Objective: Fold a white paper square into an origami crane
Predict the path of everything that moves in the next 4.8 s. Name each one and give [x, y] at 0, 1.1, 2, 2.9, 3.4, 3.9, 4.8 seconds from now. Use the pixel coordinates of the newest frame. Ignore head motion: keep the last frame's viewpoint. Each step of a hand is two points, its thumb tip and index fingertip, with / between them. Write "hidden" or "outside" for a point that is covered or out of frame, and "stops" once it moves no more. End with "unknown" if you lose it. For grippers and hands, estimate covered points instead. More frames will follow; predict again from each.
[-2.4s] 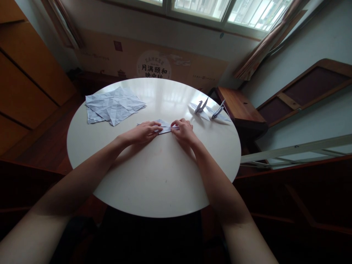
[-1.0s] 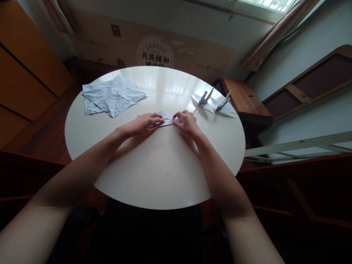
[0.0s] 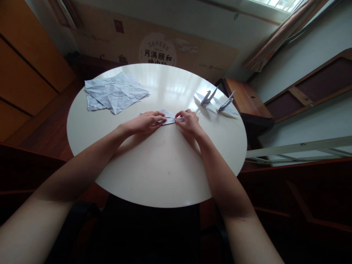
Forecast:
partly folded white origami paper: [169, 117] [169, 117] [169, 118] [170, 117] [169, 117] [168, 116] [165, 123]
right hand: [176, 120]/[175, 118] [176, 120]/[175, 118] [176, 120]/[175, 118] [177, 119]/[175, 118] [178, 121]/[173, 117] [176, 120]/[172, 117] [171, 120]/[167, 122]

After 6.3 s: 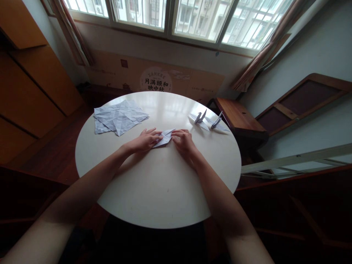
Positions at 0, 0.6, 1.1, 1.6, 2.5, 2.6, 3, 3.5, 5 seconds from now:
right hand: [172, 137]/[169, 136] [171, 137]/[167, 136] [170, 139]/[168, 138] [167, 143]/[165, 141] [164, 145]/[164, 144] [164, 145]/[163, 145] [164, 144]/[163, 143] [164, 143]/[163, 143] [167, 141]/[164, 141]

